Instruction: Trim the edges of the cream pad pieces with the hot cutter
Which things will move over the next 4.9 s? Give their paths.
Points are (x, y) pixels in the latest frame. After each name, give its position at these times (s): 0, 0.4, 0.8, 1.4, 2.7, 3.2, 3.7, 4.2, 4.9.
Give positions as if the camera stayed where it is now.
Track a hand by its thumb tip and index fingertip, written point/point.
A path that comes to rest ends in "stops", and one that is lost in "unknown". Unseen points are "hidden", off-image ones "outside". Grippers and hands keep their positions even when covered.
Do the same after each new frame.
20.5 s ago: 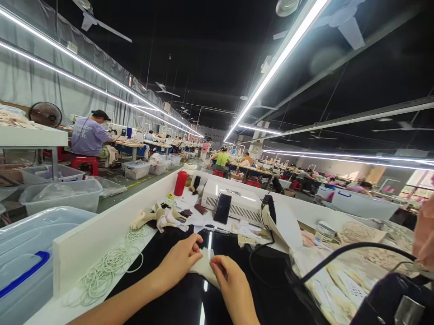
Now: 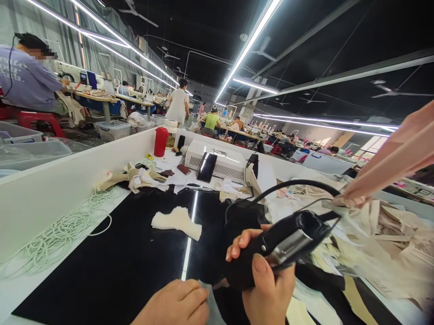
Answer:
black handheld hot cutter: (278, 248) (275, 246) (270, 245) (261, 242) (339, 303) (347, 316) (311, 292) (241, 265) (238, 272)
sheer white pad piece: (213, 307) (213, 306) (213, 308) (212, 306) (210, 314) (212, 315) (208, 312) (180, 318) (175, 320)
left hand: (205, 310)/(207, 309) (206, 307)/(207, 310) (206, 308)/(207, 308) (207, 311)/(208, 307) outside/(215, 316) outside/(215, 316) (200, 317)/(210, 296) (162, 323)/(170, 315) (160, 295)/(170, 298)
right hand: (256, 250)/(262, 232) (253, 248)/(262, 232) (250, 243)/(257, 230) (243, 239)/(251, 226) (316, 298)/(308, 270) (328, 318)/(312, 276) (282, 282)/(282, 256) (219, 267)/(227, 242) (214, 271)/(223, 245)

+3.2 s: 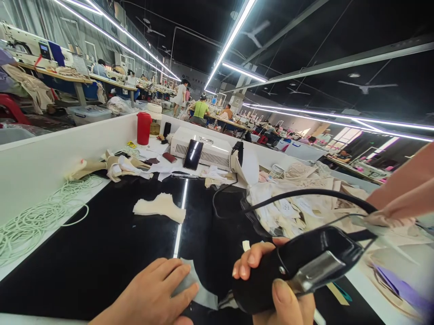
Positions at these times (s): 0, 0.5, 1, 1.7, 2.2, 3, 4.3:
black handheld hot cutter: (297, 269) (269, 252) (217, 237) (215, 242) (237, 239) (242, 233) hidden
sheer white pad piece: (193, 285) (189, 283) (164, 292) (159, 294) (170, 291) (182, 283) (176, 289)
left hand: outside/(196, 286) (182, 289)/(191, 270) (147, 298)/(154, 291) (144, 275)/(154, 276) (146, 292)/(156, 302) (166, 323)/(190, 275) (159, 323)/(181, 285)
right hand: (283, 272)/(276, 243) (247, 249)/(251, 228) (194, 242)/(203, 221) (187, 246)/(199, 223) (210, 237)/(219, 219) (218, 229)/(227, 217) unknown

